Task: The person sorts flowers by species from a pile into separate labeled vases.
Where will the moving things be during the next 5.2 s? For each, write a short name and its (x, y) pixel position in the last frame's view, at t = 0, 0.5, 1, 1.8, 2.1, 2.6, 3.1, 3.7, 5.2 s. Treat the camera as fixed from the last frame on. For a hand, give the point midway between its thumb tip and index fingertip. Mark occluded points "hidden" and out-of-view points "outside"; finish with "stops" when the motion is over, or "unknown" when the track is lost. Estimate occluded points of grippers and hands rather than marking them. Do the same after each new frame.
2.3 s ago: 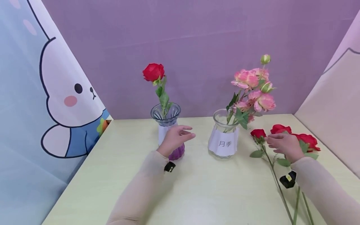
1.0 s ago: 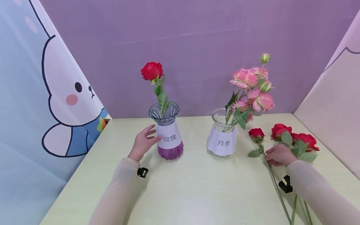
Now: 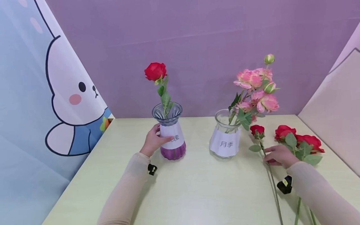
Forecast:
small red rose: (263, 149) (267, 145) (272, 145) (279, 144) (284, 138) (298, 113) (286, 102) (275, 87) (200, 71)
right hand: (264, 156) (263, 151) (263, 150) (264, 147) (267, 139) (276, 115) (262, 100) (249, 94) (189, 81)

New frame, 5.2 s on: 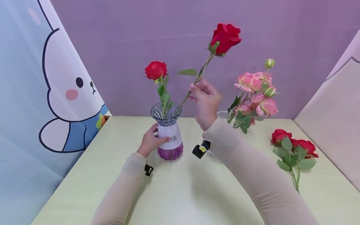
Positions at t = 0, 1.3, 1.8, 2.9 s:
small red rose: (201, 72) (180, 88) (171, 91) (173, 91)
right hand: (190, 82) (176, 99) (176, 104) (209, 151)

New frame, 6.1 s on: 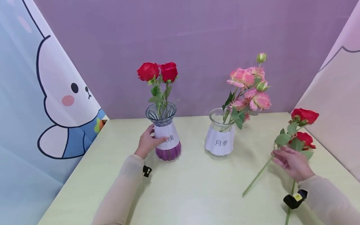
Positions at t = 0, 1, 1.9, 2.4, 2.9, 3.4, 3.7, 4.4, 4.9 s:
large red rose: (284, 141) (266, 145) (263, 133) (270, 118) (268, 104) (260, 91) (252, 82) (211, 59) (191, 62)
right hand: (275, 149) (240, 147) (233, 134) (238, 116) (237, 101) (227, 92) (218, 87) (193, 77) (177, 81)

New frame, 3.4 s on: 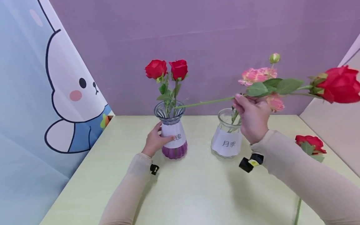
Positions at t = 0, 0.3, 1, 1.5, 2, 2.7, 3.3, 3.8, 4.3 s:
large red rose: (276, 92) (266, 82) (224, 57) (202, 60) (192, 70) (185, 79) (177, 87) (182, 98) (182, 97)
right hand: (239, 93) (230, 87) (204, 76) (187, 80) (182, 94) (175, 105) (173, 104) (177, 109) (199, 135)

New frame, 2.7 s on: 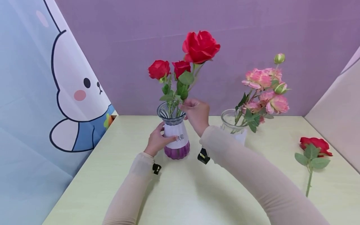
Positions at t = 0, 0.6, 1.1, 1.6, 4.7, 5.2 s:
large red rose: (188, 79) (179, 87) (184, 98) stops
large red rose: (312, 164) (312, 164) (312, 164) (312, 164) (326, 141) (319, 136)
right hand: (178, 105) (176, 105) (180, 110) (201, 136) (314, 143) unknown

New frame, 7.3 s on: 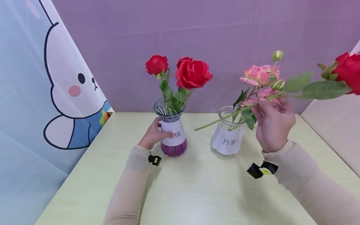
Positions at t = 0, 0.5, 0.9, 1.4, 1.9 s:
large red rose: (290, 94) (286, 72) (264, 65) (241, 64) (227, 65)
right hand: (264, 94) (258, 73) (235, 67) (212, 68) (201, 75)

